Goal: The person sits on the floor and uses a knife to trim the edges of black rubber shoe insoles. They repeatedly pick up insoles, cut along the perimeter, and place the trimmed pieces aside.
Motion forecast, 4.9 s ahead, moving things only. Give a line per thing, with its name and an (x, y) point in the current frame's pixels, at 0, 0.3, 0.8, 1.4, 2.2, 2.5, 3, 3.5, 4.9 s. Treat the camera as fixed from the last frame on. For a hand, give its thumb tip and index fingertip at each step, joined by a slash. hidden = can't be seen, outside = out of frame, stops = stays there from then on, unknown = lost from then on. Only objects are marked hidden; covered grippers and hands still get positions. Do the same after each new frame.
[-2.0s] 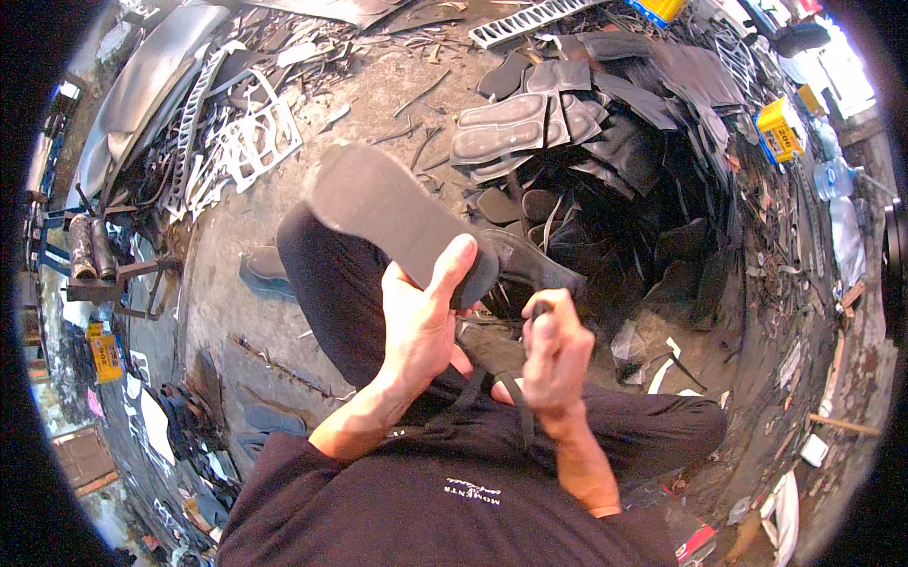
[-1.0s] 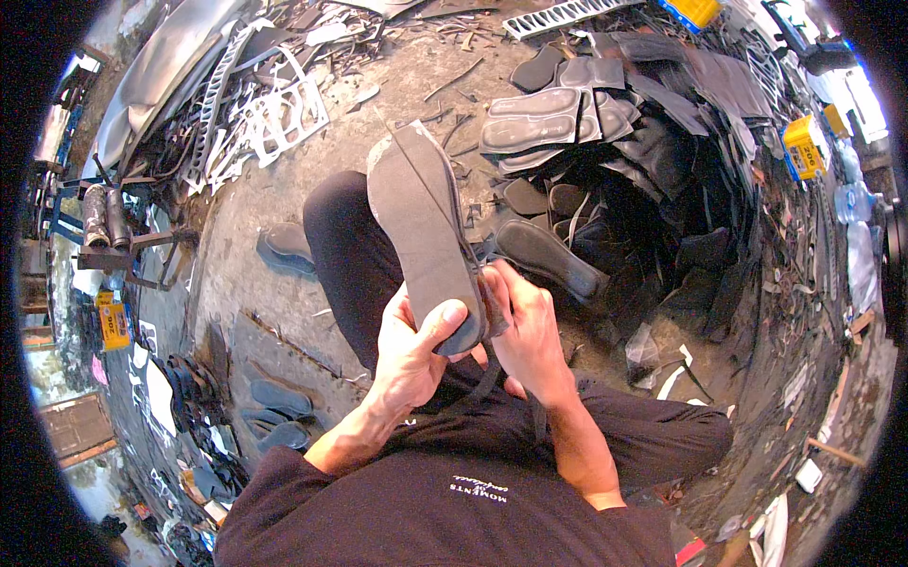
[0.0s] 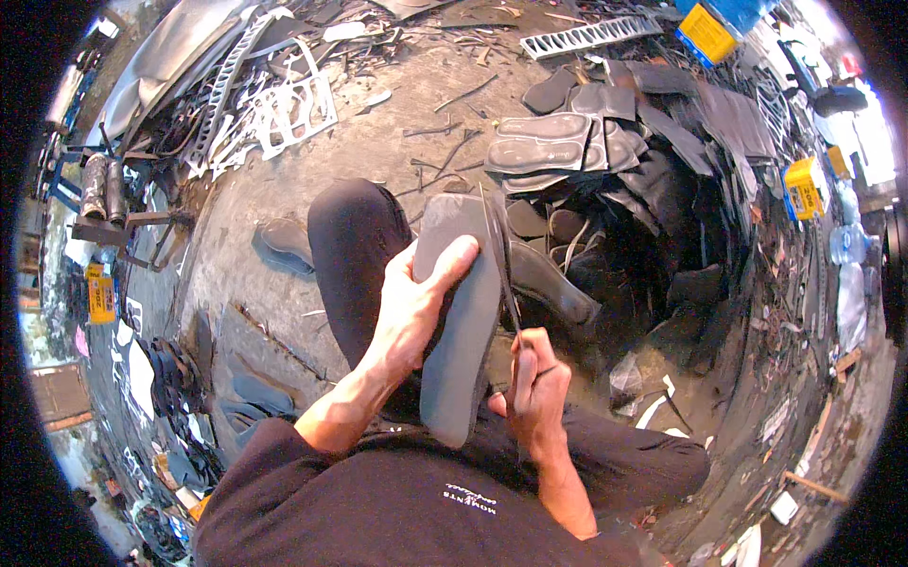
long knife with black handle: (504, 276) (529, 273) (546, 259) (500, 313) (547, 261) (586, 237) (559, 281) (537, 270) (554, 307)
black rubber insole: (460, 319) (440, 330) (502, 378) (420, 223) (360, 112) (371, 113) stops
black rubber insole: (550, 288) (550, 288) (550, 288) (550, 288) (550, 288) (524, 253) (521, 238) (558, 322) (505, 344)
left hand: (472, 246)/(472, 252) (475, 316)/(474, 288) (503, 395)/(500, 360) (443, 238)/(441, 231) (395, 142)/(401, 157) (505, 250)/(469, 247) (442, 222)/(459, 210) (522, 258)/(515, 256) (531, 357)/(528, 332)
right hand: (525, 344)/(514, 356) (560, 326)/(534, 353) (570, 313)/(534, 349) (516, 374)/(512, 384) (541, 297)/(570, 277) (563, 292)/(578, 282) (573, 352)/(552, 363) (554, 322)/(551, 325) (585, 370)/(572, 388)

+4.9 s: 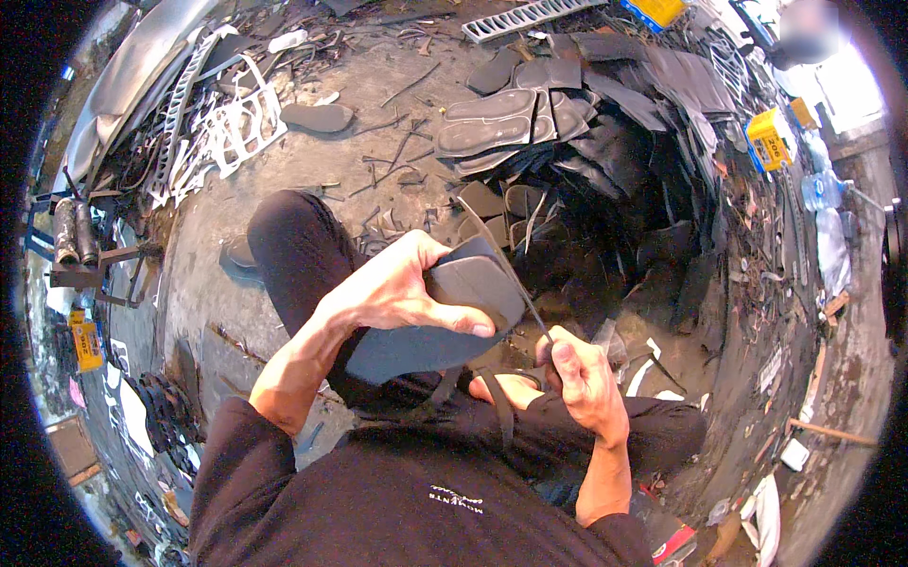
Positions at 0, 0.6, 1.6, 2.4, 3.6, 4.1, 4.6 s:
long knife with black handle: (514, 281) (511, 243) (406, 214) (480, 294) (509, 231) (440, 293) (530, 190)
black rubber insole: (440, 315) (380, 194) (360, 256) (421, 341) (383, 202) (368, 222) (423, 245)
left hand: (492, 333)/(488, 309) (422, 227)/(414, 212) (394, 312)/(400, 289) (440, 248)/(461, 262) (415, 238)/(413, 230) (391, 256)/(401, 248) (417, 312)/(402, 283)
right hand: (553, 340)/(546, 362) (535, 303)/(511, 329) (413, 216)/(415, 234) (508, 356)/(511, 353) (529, 284)/(508, 311) (468, 343)/(471, 349) (496, 262)/(470, 262)

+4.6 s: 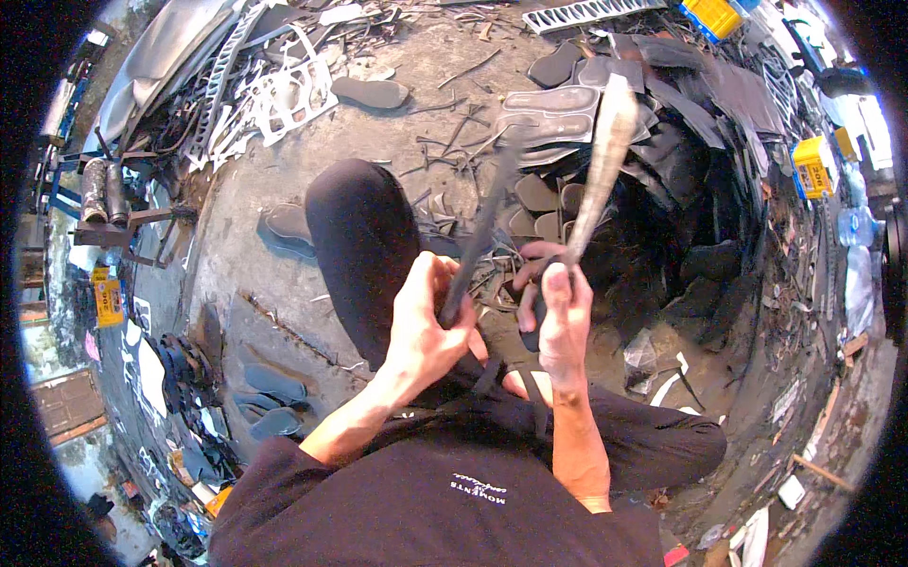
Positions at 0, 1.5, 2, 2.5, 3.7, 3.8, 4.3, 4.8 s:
long knife with black handle: (596, 191) (517, 365) (521, 213) (592, 226) (617, 247) (636, 244) (534, 286) (546, 241)
black rubber insole: (480, 234) (474, 351) (489, 356) (329, 33) (347, 120) (348, 127) stops
black rubber insole: (550, 99) (550, 99) (550, 99) (550, 99) (529, 83) (515, 79) (465, 191) (505, 231)
black rubber insole: (548, 128) (548, 128) (548, 128) (548, 128) (542, 105) (550, 102) (531, 166) (583, 214)
left hand: (467, 302)/(455, 271) (462, 252)/(484, 281) (501, 272)/(512, 285) (351, 56)/(335, 38) (510, 109)/(498, 96) (510, 96)/(479, 81) (489, 196)/(428, 171) (536, 250)/(471, 191)
right hand: (558, 261)/(527, 256) (551, 409)/(547, 404) (538, 235)/(525, 273) (605, 271)/(575, 302) (577, 302)/(579, 297) (585, 300)/(587, 290) (535, 355)/(544, 345) (541, 310)/(548, 295)

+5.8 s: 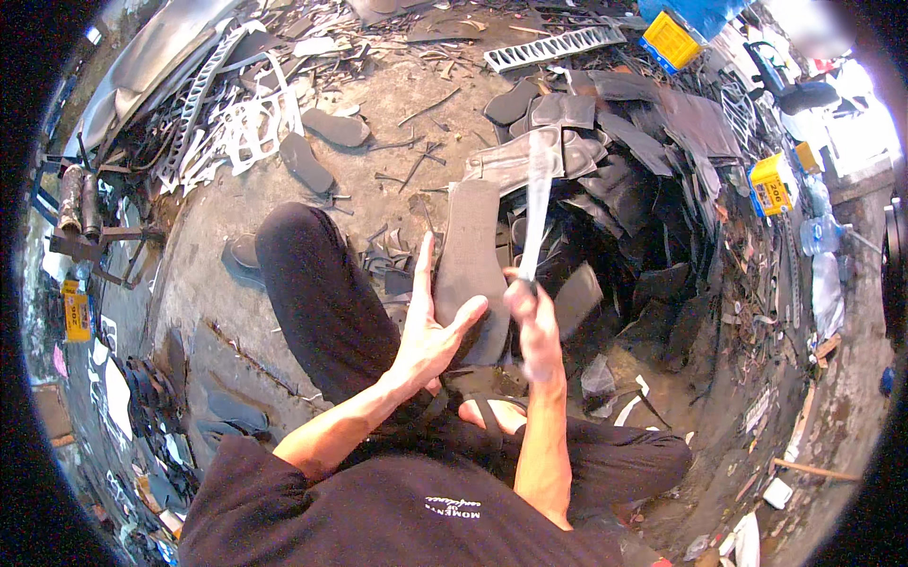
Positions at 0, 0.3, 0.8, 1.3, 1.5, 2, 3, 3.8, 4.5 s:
long knife with black handle: (535, 227) (662, 255) (523, 310) (522, 318) (503, 295) (551, 252) (419, 280) (463, 313) (505, 285)
black rubber insole: (471, 269) (588, 277) (477, 353) (510, 385) (526, 398) (383, 220) (377, 265) (409, 305) (415, 325)
left hand: (491, 306)/(435, 242) (498, 310)/(489, 265) (484, 278)/(497, 286) (514, 344)/(523, 334) (522, 364)/(530, 355) (415, 244)/(416, 242) (402, 299)/(415, 305) (397, 230)/(408, 238) (452, 328)/(450, 306)
right hand: (518, 283)/(513, 275) (572, 327)/(592, 307) (545, 378)/(537, 369) (582, 390)/(576, 392) (559, 384)/(564, 360) (556, 325)/(532, 338) (444, 333)/(452, 348) (469, 364)/(470, 361) (536, 339)/(513, 367)

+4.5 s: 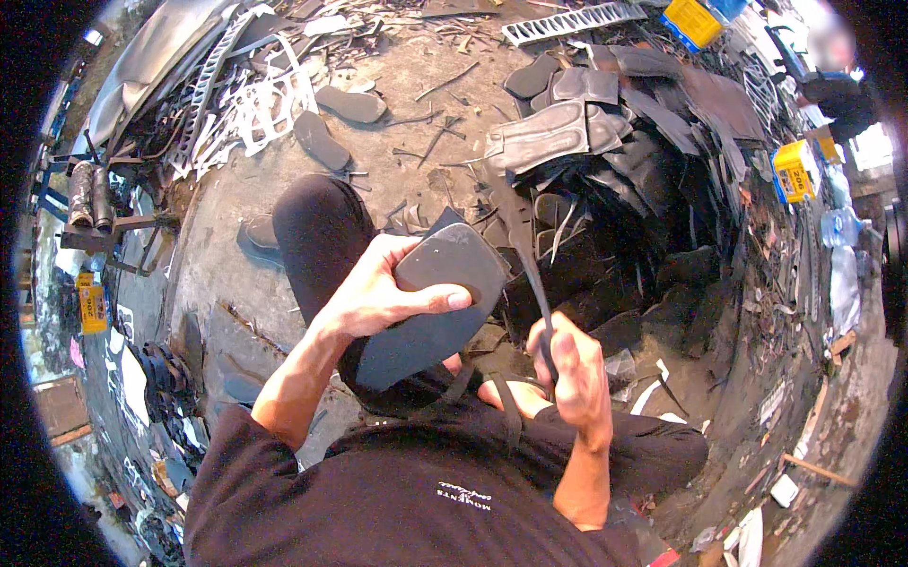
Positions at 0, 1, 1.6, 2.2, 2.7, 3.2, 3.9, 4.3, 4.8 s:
long knife with black handle: (528, 262) (467, 295) (457, 195) (644, 226) (674, 252) (686, 238) (634, 237) (727, 336) (558, 297)
black rubber insole: (433, 305) (390, 210) (408, 233) (346, 123) (343, 132) stops
black rubber insole with wide margin: (560, 291) (560, 291) (560, 291) (560, 291) (605, 284) (620, 191) (683, 319) (762, 294) (531, 193)
left hand: (472, 308)/(470, 285) (411, 224)/(411, 220) (418, 274)/(417, 263) (501, 201)/(490, 196) (561, 296)/(546, 278) (542, 237)/(540, 220) (500, 252)/(529, 215) (489, 288)/(485, 267) (502, 183)/(470, 185)
right hand: (560, 320)/(535, 349) (495, 354)/(492, 358) (486, 236)/(463, 275) (643, 271)/(601, 286) (665, 290)/(626, 295) (633, 284)/(622, 291) (572, 282)/(574, 261) (655, 299)/(664, 295) (571, 339)/(554, 332)

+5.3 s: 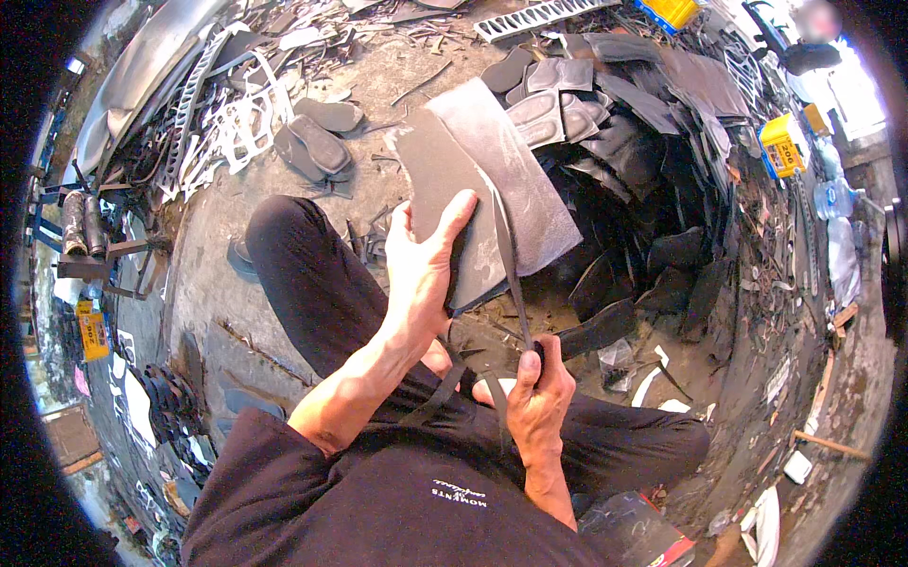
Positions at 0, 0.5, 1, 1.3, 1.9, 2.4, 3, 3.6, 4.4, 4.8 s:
long knife with black handle: (514, 283) (529, 241) (580, 200) (639, 244) (513, 345) (504, 301) (653, 189) (443, 313) (394, 231) (399, 251)
black rubber insole with wide margin: (457, 206) (510, 252) (526, 257) (609, 265) (485, 326) (531, 398) (458, 179) (310, 217) (289, 226) (279, 248)
left hand: (472, 198)/(444, 198) (505, 271)/(471, 227) (481, 294)/(465, 263) (454, 237)/(443, 217) (475, 273)/(492, 289) (505, 352)/(520, 336) (367, 217)/(369, 213) (376, 237)/(390, 244) (375, 258)/(392, 256) (379, 274)/(392, 271)
right hand: (522, 350)/(528, 342) (525, 318)/(533, 303) (560, 258)/(531, 260) (556, 323)/(565, 302) (535, 394)/(536, 376) (591, 364)/(594, 377) (665, 264)/(606, 304) (467, 367)/(471, 364) (429, 272)/(441, 288) (441, 295)/(453, 311)

